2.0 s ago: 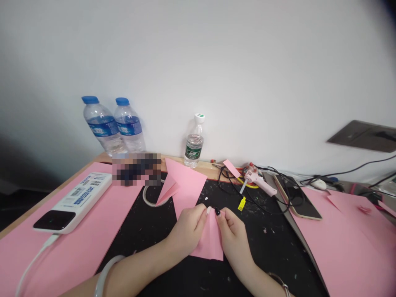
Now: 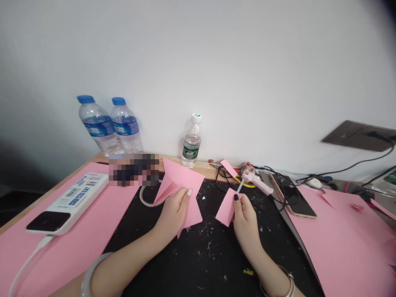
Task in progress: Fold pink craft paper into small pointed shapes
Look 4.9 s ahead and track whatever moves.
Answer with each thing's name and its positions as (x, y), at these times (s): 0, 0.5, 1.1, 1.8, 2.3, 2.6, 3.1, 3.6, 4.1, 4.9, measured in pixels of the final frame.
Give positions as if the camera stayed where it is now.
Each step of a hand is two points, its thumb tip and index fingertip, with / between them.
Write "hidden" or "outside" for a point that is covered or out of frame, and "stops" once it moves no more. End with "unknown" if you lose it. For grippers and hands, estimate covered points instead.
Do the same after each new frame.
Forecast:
small pink paper square: (192, 213) (195, 217) (204, 227) (205, 215) (207, 211) (214, 201) (215, 198) (208, 209) (210, 212) (206, 223)
pink paper strip: (226, 207) (237, 200) stops
small creased pink paper: (165, 186) (165, 186) (165, 186) (165, 186) (165, 186) (165, 186) (170, 184) (204, 191) (203, 208) hidden
left hand: (190, 192)/(187, 205) (195, 192)/(191, 206) (203, 202)/(200, 217) (205, 204)/(206, 215) (206, 206)/(207, 212) (194, 197)/(197, 194) (162, 184)/(166, 177) (191, 204)/(204, 192) (203, 205)/(209, 194) (208, 213)/(213, 210)
right hand: (235, 197)/(232, 206) (211, 222)/(208, 211) (209, 222)/(211, 226) (214, 210)/(223, 223) (217, 208)/(224, 221) (227, 200)/(228, 213) (227, 199)/(225, 206) (220, 206)/(223, 217) (218, 206)/(225, 219) (217, 210)/(220, 216)

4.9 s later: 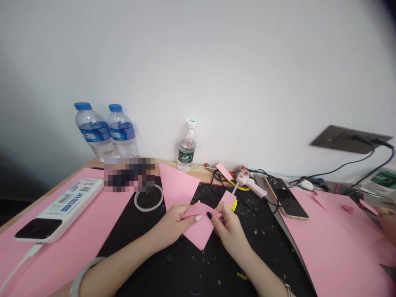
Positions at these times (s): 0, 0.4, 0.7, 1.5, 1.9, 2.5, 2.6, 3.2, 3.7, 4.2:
small pink paper square: (200, 226) (202, 223) (203, 226) (204, 229) (204, 228) (224, 191) (234, 181) (234, 185) stops
large pink paper sheet: (177, 187) (177, 187) (177, 187) (177, 187) (177, 187) (177, 187) (177, 187) (174, 185) (175, 186) (204, 223)
left hand: (202, 216)/(207, 213) (202, 213)/(206, 208) (202, 215)/(206, 214) (201, 220)/(204, 217) (202, 219)/(206, 214) (188, 202)/(188, 188) (187, 207)/(188, 186) (176, 213)/(192, 193) (175, 208)/(188, 193) (203, 238)/(205, 203)
right hand: (211, 213)/(214, 219) (212, 210)/(215, 221) (210, 213)/(216, 222) (208, 218)/(211, 225) (208, 220)/(210, 229) (235, 195)/(234, 204) (242, 192)/(238, 194) (243, 193)/(244, 186) (232, 197)/(227, 195) (214, 210)/(212, 216)

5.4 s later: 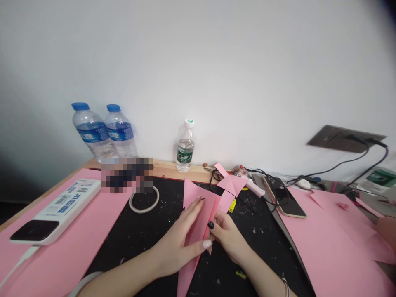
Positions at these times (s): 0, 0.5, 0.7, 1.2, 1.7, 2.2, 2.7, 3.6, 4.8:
large pink paper sheet: (198, 223) (190, 185) (188, 182) hidden hidden hidden hidden (172, 193) (180, 219)
large pink paper sheet: hidden (197, 224) (198, 223) (191, 196) (180, 201) (179, 206) (182, 205) (195, 216) (185, 212)
right hand: (207, 223)/(199, 219) (208, 217)/(203, 221) (212, 214)/(210, 216) (218, 202)/(222, 198) (216, 206)/(217, 212) (215, 211)/(219, 218) (215, 212)/(219, 219) (220, 205)/(221, 216) (217, 218)/(216, 201)

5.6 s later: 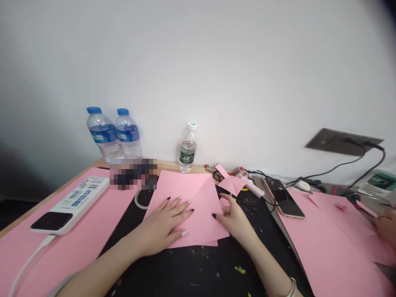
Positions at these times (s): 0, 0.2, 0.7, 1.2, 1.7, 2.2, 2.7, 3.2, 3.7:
large pink paper sheet: (183, 216) hidden hidden hidden (170, 173) (178, 229) stops
large pink paper sheet: (187, 208) (187, 212) (190, 221) (190, 220) (197, 218) (196, 213) (200, 200) (197, 206) (197, 210)
left hand: (185, 232)/(194, 211) (185, 235)/(193, 208) (199, 241)/(208, 211) unknown
right hand: (216, 213)/(218, 195) (215, 223)/(217, 196) (218, 211)/(219, 210) (215, 199)/(211, 197) (222, 196)/(217, 194) (239, 187)/(221, 190) (221, 199)/(218, 199) (221, 201)/(217, 200) (222, 202)/(217, 206)

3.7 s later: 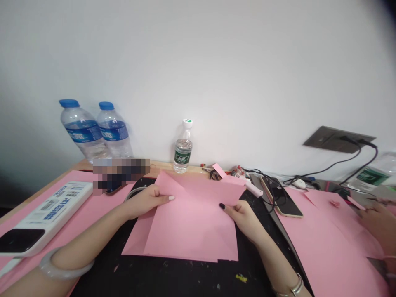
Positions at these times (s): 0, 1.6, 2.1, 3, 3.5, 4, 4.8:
large pink paper sheet: (196, 216) (198, 203) (197, 205) stops
right hand: (222, 206)/(217, 210) (220, 211)/(224, 192) (220, 207)/(220, 191) (221, 214)/(218, 193) (222, 216)/(217, 194) stops

